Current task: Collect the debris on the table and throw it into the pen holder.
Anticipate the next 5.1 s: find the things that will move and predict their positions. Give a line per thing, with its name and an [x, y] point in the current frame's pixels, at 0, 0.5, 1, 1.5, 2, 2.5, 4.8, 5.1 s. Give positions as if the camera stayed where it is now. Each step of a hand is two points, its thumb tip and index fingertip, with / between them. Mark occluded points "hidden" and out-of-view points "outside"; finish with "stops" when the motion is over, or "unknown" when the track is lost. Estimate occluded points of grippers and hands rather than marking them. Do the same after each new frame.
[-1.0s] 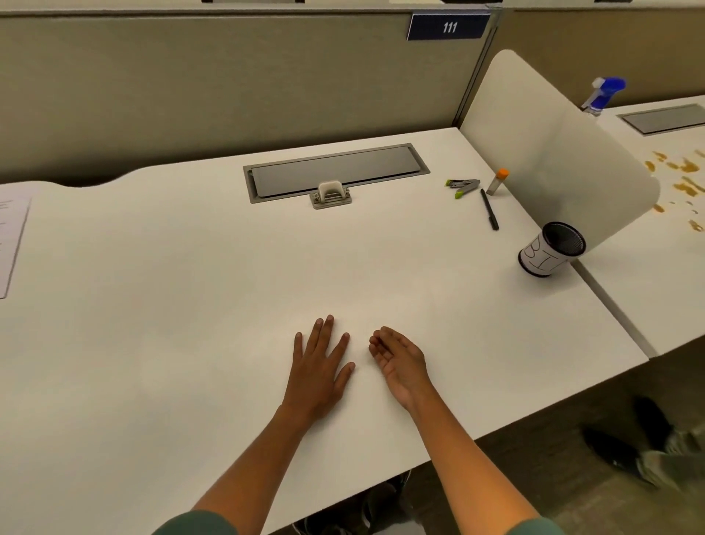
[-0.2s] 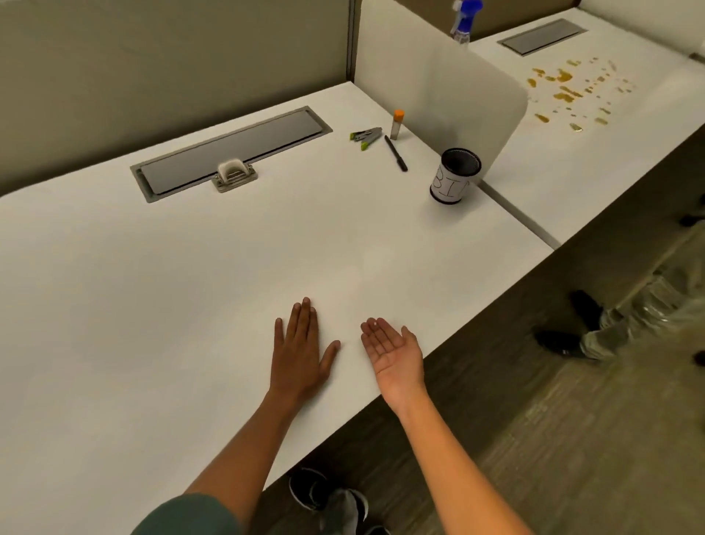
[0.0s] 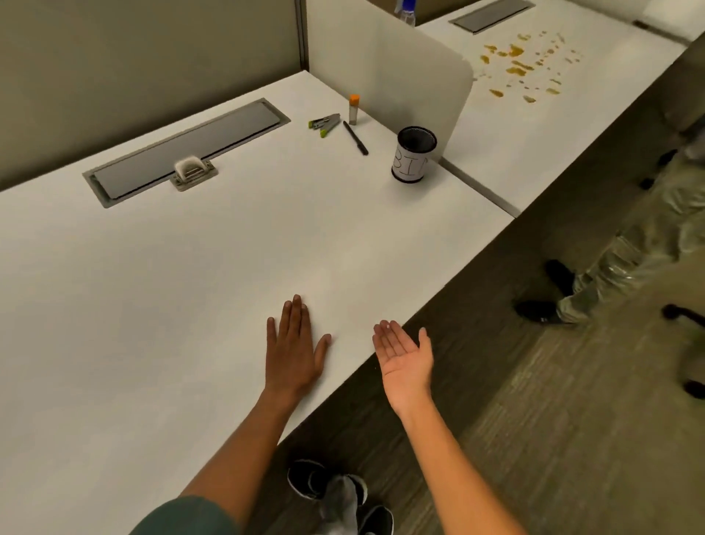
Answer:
small white paper scraps: hidden hidden hidden [373, 377] [381, 369] hidden [411, 261] [416, 203]
left hand: [326, 334]/[301, 305] [358, 366]/[333, 329] [365, 386]/[351, 347] [371, 391]/[375, 379] [249, 331]/[213, 307] [247, 282]/[209, 258] [377, 253]/[362, 221] [372, 218]/[354, 190]
right hand: [420, 327]/[387, 324] [435, 367]/[398, 354] [399, 366]/[368, 356] [393, 364]/[368, 352] [402, 355]/[379, 347] [402, 339]/[383, 338] [433, 248]/[410, 235] [431, 192]/[412, 181]

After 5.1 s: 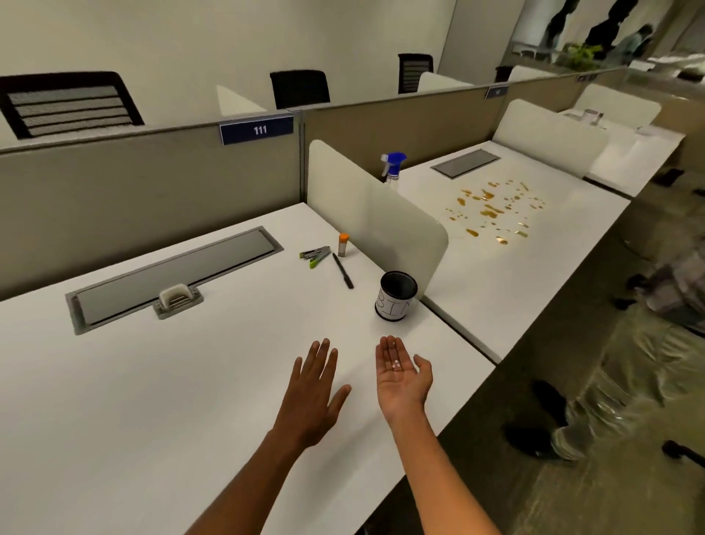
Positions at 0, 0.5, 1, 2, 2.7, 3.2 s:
small white paper scraps: [395, 364] [407, 274] hidden hidden hidden hidden
left hand: [348, 385]/[333, 346] [384, 313]/[366, 292] [382, 298]/[362, 281] [383, 293]/[361, 277] [381, 293]/[359, 276] [376, 296]/[355, 280]
right hand: [410, 355]/[392, 341] [416, 273]/[405, 271] [398, 280]/[392, 281] [403, 269]/[395, 271] [405, 281]/[397, 282] [401, 281]/[404, 278]

